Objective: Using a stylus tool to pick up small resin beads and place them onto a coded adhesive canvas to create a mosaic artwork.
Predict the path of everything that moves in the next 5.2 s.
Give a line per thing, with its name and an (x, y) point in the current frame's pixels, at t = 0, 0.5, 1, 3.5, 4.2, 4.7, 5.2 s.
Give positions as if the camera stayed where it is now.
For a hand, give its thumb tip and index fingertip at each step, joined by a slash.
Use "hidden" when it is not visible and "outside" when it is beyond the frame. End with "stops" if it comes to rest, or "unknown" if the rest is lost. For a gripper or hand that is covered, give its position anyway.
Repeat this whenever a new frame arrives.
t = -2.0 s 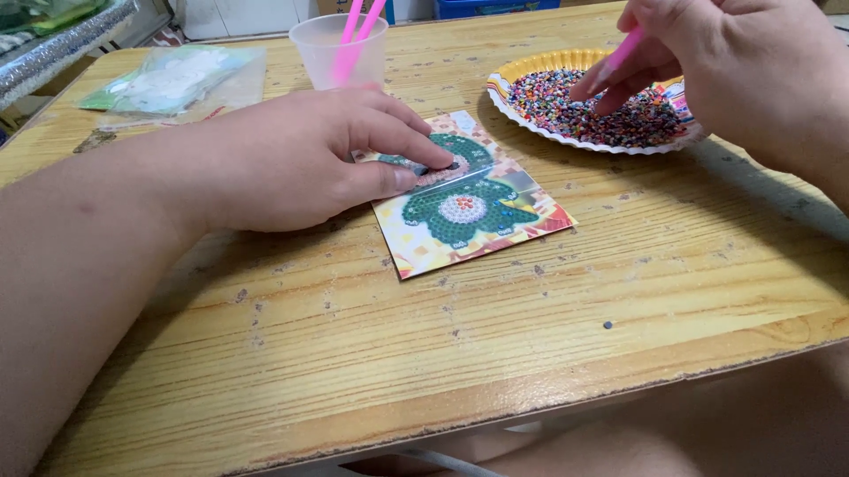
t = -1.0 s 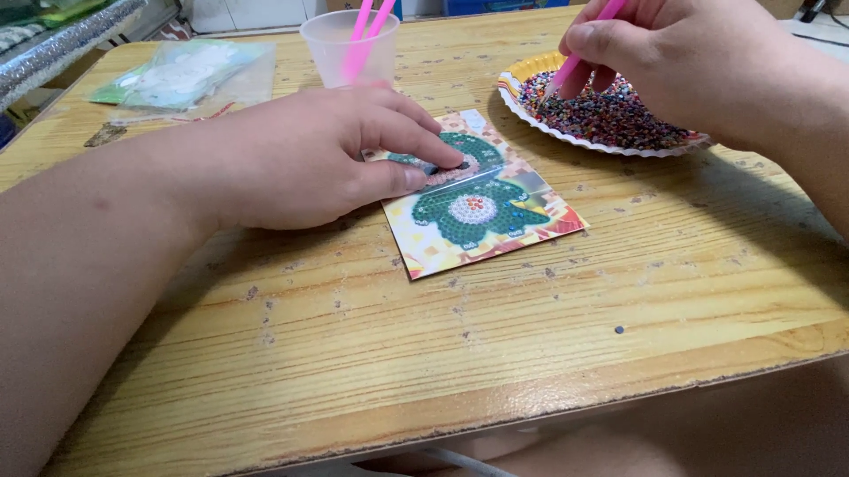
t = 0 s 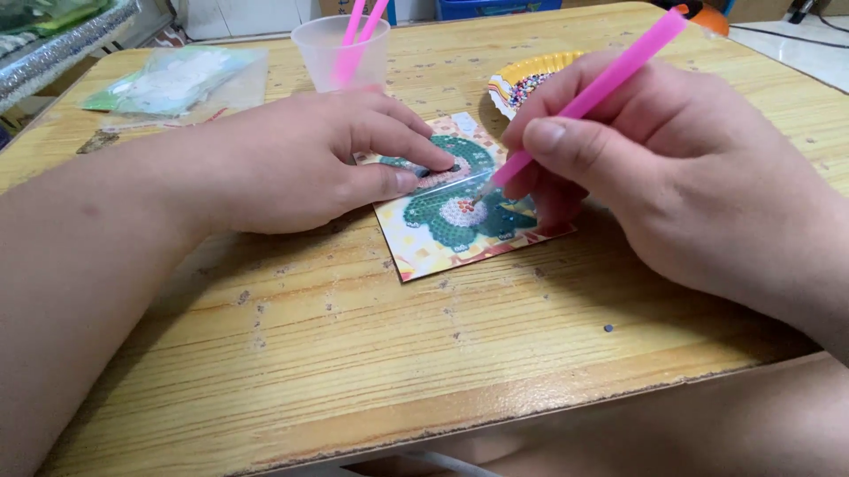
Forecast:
pink stylus pen: (584, 102) (570, 114) (571, 113) hidden hidden hidden (657, 54)
right hand: (530, 122)/(516, 154) (519, 138)/(502, 163) (518, 136)/(503, 162) unknown

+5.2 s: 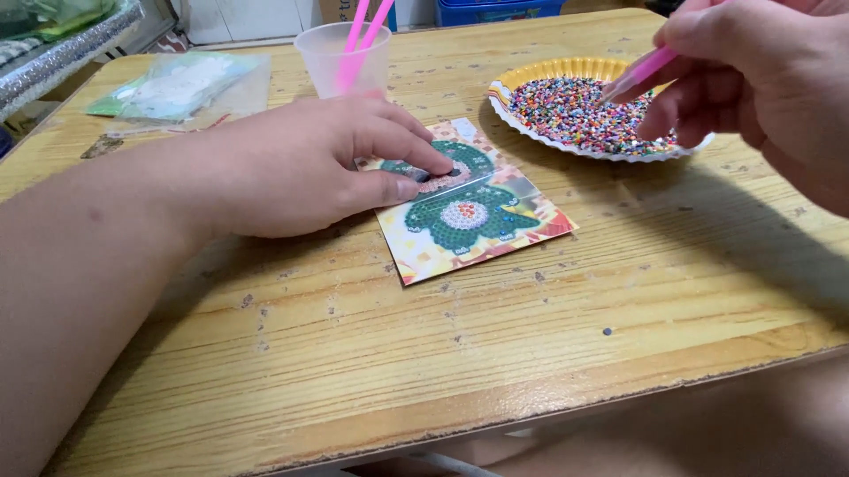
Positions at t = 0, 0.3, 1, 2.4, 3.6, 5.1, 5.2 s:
pink stylus pen: (659, 60) (648, 50) (626, 54) (600, 83) (671, 76) (542, 26) (534, 26)
left hand: (417, 186)/(448, 172) (417, 185)/(449, 171) (417, 185)/(450, 169) (419, 187)/(445, 178) (422, 168)/(449, 183) (415, 172)/(462, 178) (415, 171)/(464, 173)
right hand: (659, 36)/(671, 68) (624, 50)/(626, 79) (599, 54)/(603, 78) (556, 104)/(534, 124) (600, 102)/(574, 135) (549, 6)/(558, 41) (543, 8)/(550, 46)

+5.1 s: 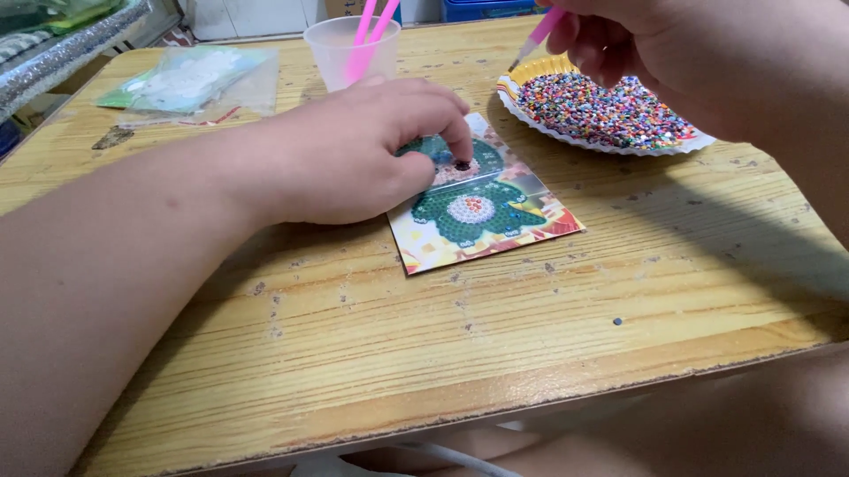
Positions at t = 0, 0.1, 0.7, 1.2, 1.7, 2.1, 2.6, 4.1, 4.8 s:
pink stylus pen: (549, 21) (542, 21) (550, 30) (585, 61) (515, 136) (514, 135) (517, 132) (576, 116) (567, 118)
left hand: (424, 164)/(469, 171) (423, 162)/(471, 165) (436, 172)/(462, 164) (419, 170)/(449, 83) (421, 169)/(440, 96) (425, 169)/(443, 101) (426, 172)/(443, 104) (424, 174)/(450, 124) (423, 173)/(451, 126)
right hand: (557, 1)/(566, 36) (551, 3)/(557, 40) (556, 28)/(557, 22) (503, 103)/(518, 99) (487, 146)/(484, 143) (488, 141)/(479, 141) (486, 141)/(480, 140) (508, 156)/(512, 186) (502, 160)/(505, 188)

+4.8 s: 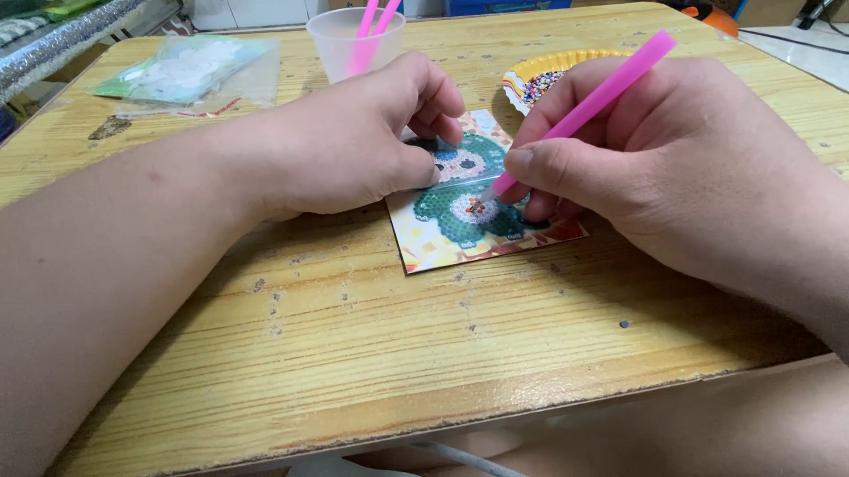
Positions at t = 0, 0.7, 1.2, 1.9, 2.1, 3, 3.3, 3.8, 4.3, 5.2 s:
pink stylus pen: (580, 115) (529, 92) (654, 69) (763, 87) (770, 81) (779, 88) (779, 89) (772, 93) (736, 89) (645, 85)
left hand: (428, 169)/(458, 122) (428, 169)/(460, 123) (437, 175)/(462, 161) (427, 171)/(467, 171) (428, 168)/(470, 168) (423, 160)/(473, 164) (420, 156)/(473, 161) (415, 153)/(474, 160) (416, 150)/(466, 158) (417, 147)/(466, 159)
right hand: (511, 158)/(514, 187) (494, 165)/(497, 186) (648, 43)/(641, 82) (722, 114)/(696, 109) (711, 120)/(685, 114) (721, 137)/(690, 137) (723, 134)/(692, 140) (704, 128)/(686, 142) (644, 124)/(648, 141) (555, 97)/(576, 120)

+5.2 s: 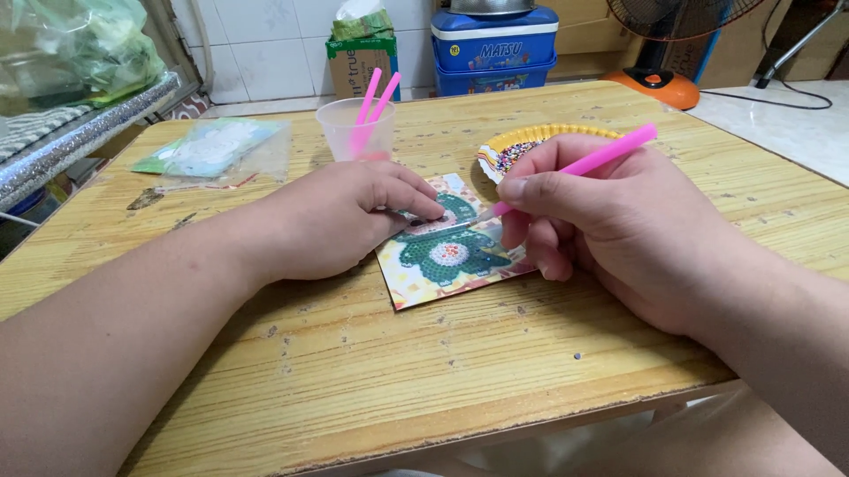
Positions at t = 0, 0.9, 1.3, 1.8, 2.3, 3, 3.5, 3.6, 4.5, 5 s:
pink stylus pen: (564, 175) (588, 145) (640, 188) (507, 152) (519, 81) (454, 107) (448, 113) (448, 113) (471, 96) (465, 142)
green dinosaur mosaic canvas: (447, 240) (430, 231) (425, 216) stops
paper plate of colorful beads: (527, 152) (557, 165) (551, 161) (458, 132) (466, 136) stops
left hand: (403, 217)/(444, 224) (383, 212)/(430, 216) (378, 197)/(420, 200) (377, 196)/(408, 194) stops
right hand: (501, 183)/(518, 198) (549, 198)/(530, 151) (603, 209)/(589, 195) (477, 164)/(474, 155) (522, 70)/(530, 96) (454, 92)/(464, 131) (447, 93)/(457, 134) (443, 95)/(454, 134) (469, 61)/(469, 105) (439, 144)/(448, 181)

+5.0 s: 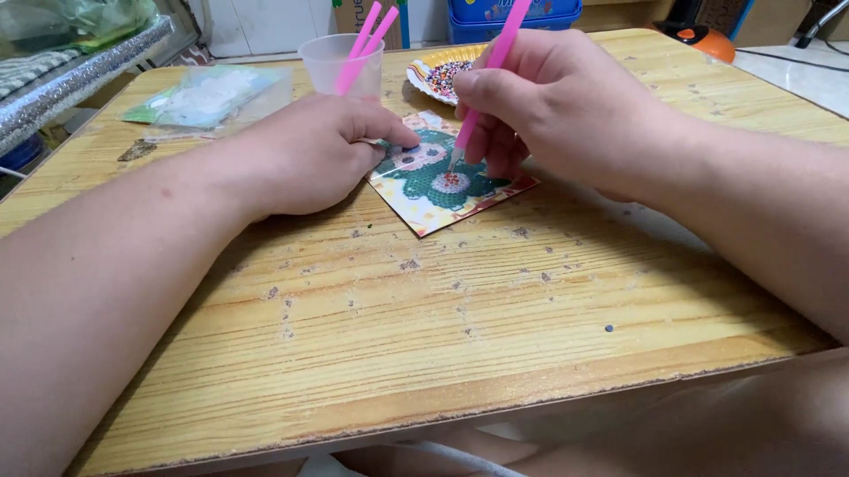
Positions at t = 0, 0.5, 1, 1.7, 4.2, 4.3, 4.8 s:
pink stylus pen: (488, 77) (478, 84) (503, 75) (593, 56) (468, 37) (483, 41) (504, 92)
left hand: (379, 145)/(418, 149) (379, 148)/(417, 150) (377, 147)/(415, 148) (402, 141)/(420, 148) (406, 154)/(418, 145) stops
right hand: (457, 79)/(467, 124) (449, 94)/(459, 128) (467, 64)/(480, 113) (580, 47)/(567, 70) (482, 8)/(481, 59) (489, 19)/(485, 71) (477, 100)/(473, 128)

